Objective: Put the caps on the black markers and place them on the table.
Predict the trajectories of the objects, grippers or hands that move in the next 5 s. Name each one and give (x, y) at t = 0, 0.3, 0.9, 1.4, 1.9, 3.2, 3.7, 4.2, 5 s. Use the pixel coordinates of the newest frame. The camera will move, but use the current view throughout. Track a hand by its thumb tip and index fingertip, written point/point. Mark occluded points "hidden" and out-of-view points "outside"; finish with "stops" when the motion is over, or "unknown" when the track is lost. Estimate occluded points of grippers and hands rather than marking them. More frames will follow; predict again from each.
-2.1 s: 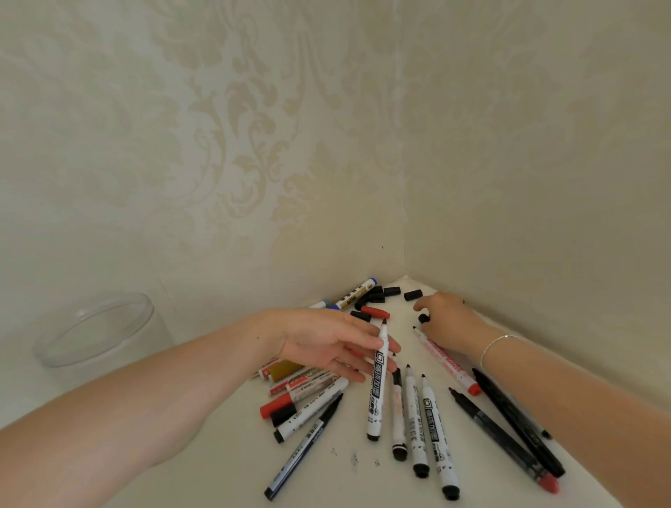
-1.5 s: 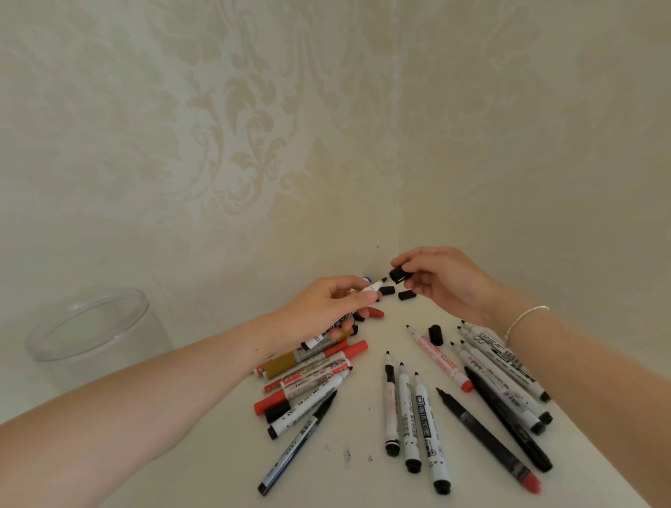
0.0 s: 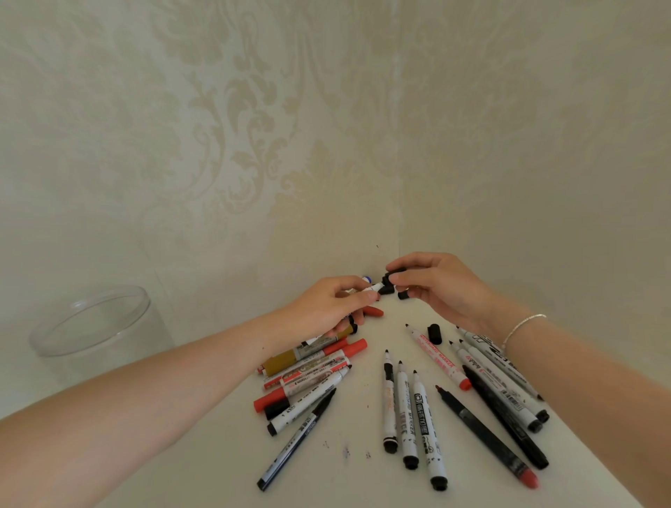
white marker with bold black label: (343, 315) (348, 317) (357, 318) (325, 329) (301, 336) (289, 338) stops
black marker cap: (393, 278) (386, 281) (387, 289) (366, 308) (339, 321) (322, 325) stops
slim white marker with black band: (389, 404) (389, 404) (389, 404) (389, 404) (389, 404) (388, 400) (397, 361) (399, 356) (383, 318)
black marker cap: (434, 334) (434, 334) (434, 334) (434, 334) hidden (413, 311) (414, 298) (413, 295) (408, 280)
left hand: (376, 290)/(380, 298) (380, 295)/(380, 312) (390, 294)/(392, 315) (355, 314)/(354, 318) (324, 324)/(319, 317) (392, 360)/(378, 377) (408, 328)/(397, 333) (412, 323)/(403, 329) (397, 288)/(403, 303)
right hand: (391, 282)/(385, 272) (389, 279)/(375, 276) (387, 285)/(377, 286) (433, 286)/(429, 287) (430, 322)/(428, 317) (410, 312)/(407, 302) (414, 298)/(410, 288) (416, 295)/(410, 284) (408, 269)/(412, 275)

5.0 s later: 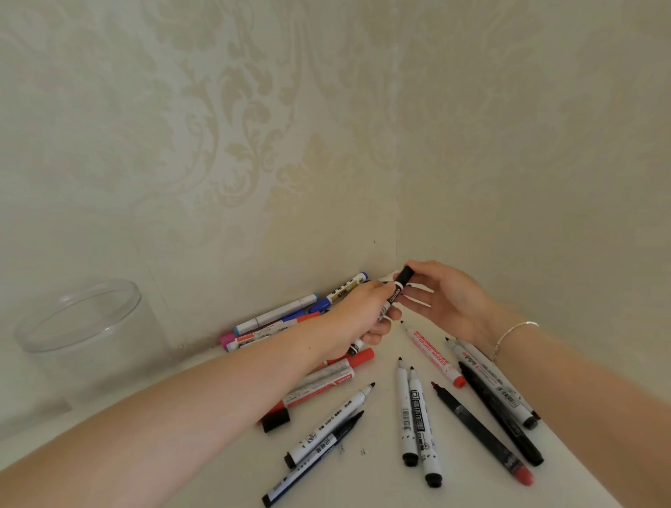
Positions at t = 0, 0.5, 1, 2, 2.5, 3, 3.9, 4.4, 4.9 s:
slim white marker with black band: (380, 314) (377, 312) (346, 302) (315, 290) (328, 298) (328, 300) (327, 293) (329, 299) (324, 302)
black marker cap: (405, 275) (404, 277) (427, 319) (420, 321) stops
black marker cap: hidden hidden hidden (351, 299) (358, 252) (357, 255) (370, 257) (351, 265) (375, 277)
left hand: (394, 284)/(399, 299) (396, 278)/(402, 294) (363, 284)/(369, 294) (326, 273)/(335, 281) (341, 280)/(347, 286) (341, 282)/(348, 288) (336, 273)/(344, 279) (343, 277)/(352, 283) (341, 280)/(344, 285)
right hand: (405, 264)/(409, 271) (403, 266)/(404, 272) (420, 308)/(416, 307) (352, 303)/(353, 297) (360, 252)/(356, 241) (358, 254)/(356, 244) (375, 256)/(360, 251) (352, 258)/(354, 255) (376, 264)/(377, 268)

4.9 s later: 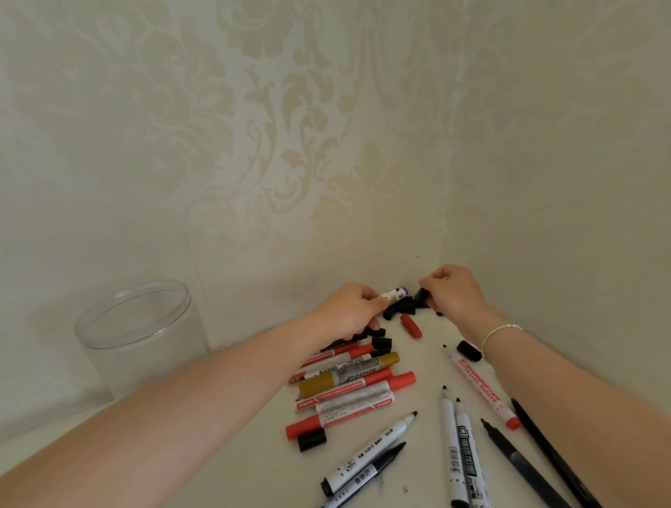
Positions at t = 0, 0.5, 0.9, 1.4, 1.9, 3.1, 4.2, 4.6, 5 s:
slim white marker with black band: (364, 317) (350, 306) (353, 309) (357, 316) (363, 301) (349, 299) (371, 299) stops
black marker cap: (382, 342) (379, 341) (392, 292) (385, 281) (378, 279) (390, 311) hidden hidden hidden
left hand: (385, 296)/(386, 301) (361, 294)/(366, 309) (363, 301)/(367, 308) (371, 298)/(376, 306) (373, 281)/(378, 295) (356, 296)/(362, 301) (376, 295)/(381, 295) stops
right hand: (422, 282)/(423, 286) (376, 342)/(377, 341) (393, 287)/(379, 283) (387, 275)/(384, 271) (380, 271)/(377, 275) (398, 309)/(381, 304) (399, 279)/(389, 273) (402, 265)/(399, 264) (394, 266)/(397, 263)

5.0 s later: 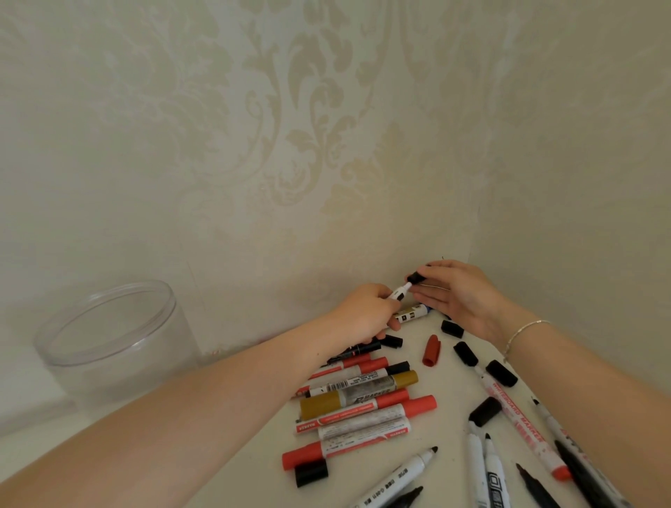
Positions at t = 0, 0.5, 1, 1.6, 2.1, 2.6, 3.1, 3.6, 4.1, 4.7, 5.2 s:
slim white marker with black band: (385, 306) (393, 296) (385, 298) (354, 355) (341, 373) stops
black marker cap: (416, 278) (413, 278) (402, 290) (389, 349) (376, 369) stops
white marker with barcode and black end: (398, 479) (398, 479) (398, 479) (398, 479) (398, 479) (398, 479) (402, 462) (489, 331) (485, 328) (479, 319) (495, 319)
wide black marker cap: (311, 472) (311, 472) (311, 472) (311, 472) (311, 472) (316, 484) (356, 474) (405, 426) (407, 379) (408, 366) (408, 344)
left hand: (397, 298)/(401, 297) (406, 278)/(411, 288) (408, 289)/(401, 303) (365, 358)/(367, 353) (356, 366)/(351, 357) (315, 499)/(312, 480) (355, 481)/(353, 470) (420, 454)/(416, 430) (426, 401)/(413, 384) (427, 388)/(420, 371) (409, 336)/(430, 347)
right hand: (416, 269)/(419, 265) (413, 261)/(417, 270) (401, 277)/(410, 284) (400, 334)/(394, 333) (420, 367)/(396, 359) (400, 479)/(372, 486) (437, 448)/(402, 439) (448, 347)/(461, 341) (442, 319)/(453, 342) (434, 314)/(440, 331) (450, 304)/(460, 324)

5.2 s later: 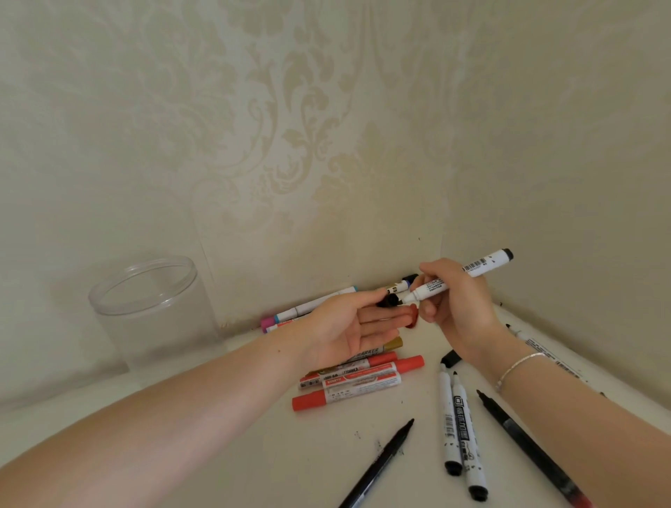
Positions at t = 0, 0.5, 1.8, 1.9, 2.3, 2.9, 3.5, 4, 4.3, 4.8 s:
white marker with barcode and black end: (456, 277) (464, 274) (438, 268) (431, 271) (404, 261) (394, 251) (403, 263) (434, 312) (449, 300) (496, 301)
wide black marker cap: (388, 301) (390, 300) (388, 302) (388, 302) (378, 307) (372, 299) (377, 304) (380, 273) (420, 278) (413, 279)
left hand: (388, 293)/(405, 300) (394, 290)/(400, 296) (413, 287)/(419, 294) (405, 276)/(418, 295) (384, 286)/(389, 301) (385, 229)/(395, 270) (400, 259)/(394, 279) (414, 278)/(400, 283) (437, 275)/(437, 284) (420, 269)/(426, 271)
right hand: (420, 265)/(427, 280) (428, 262)/(436, 276) (395, 264)/(409, 282) (391, 262)/(409, 277) (420, 204)/(412, 257) (407, 197)/(391, 249) (409, 218)/(388, 261) (413, 296)/(406, 295) (437, 293)/(444, 294) (489, 294)/(494, 294)

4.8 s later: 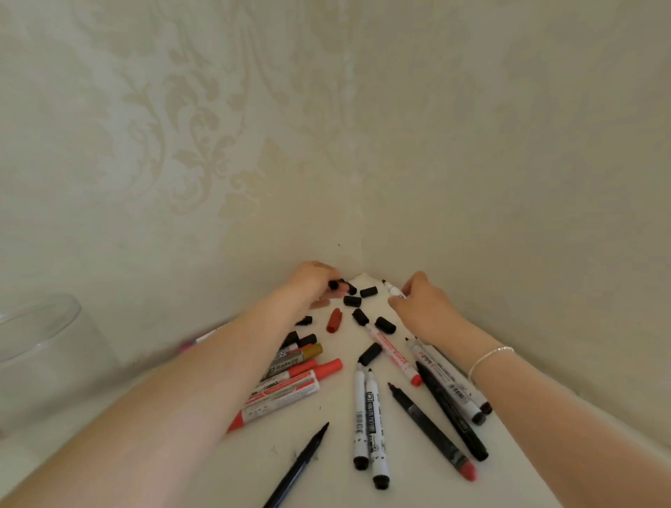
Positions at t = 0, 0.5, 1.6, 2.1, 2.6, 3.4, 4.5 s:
white marker with barcode and black end: (401, 297) (403, 299) (391, 297) (377, 290) (328, 287) (234, 378) (219, 379)
black marker cap: (361, 317) (364, 318) (373, 285) (363, 279) (312, 247) (298, 346) hidden
thick red double-ended marker: (283, 396) (283, 396) (283, 396) (283, 396) (283, 396) (283, 396) (326, 387)
left hand: (335, 275)/(339, 276) (364, 311)/(350, 313) (372, 280)/(367, 281) (366, 265)/(367, 268) (328, 256)/(324, 264) (305, 358)/(288, 350) (345, 347)/(320, 346)
right hand: (393, 292)/(400, 291) (399, 312)/(401, 304) (392, 305)/(390, 300) (375, 291)/(373, 285) (344, 295)/(357, 283) (376, 369)/(385, 365) (360, 363)/(365, 353)

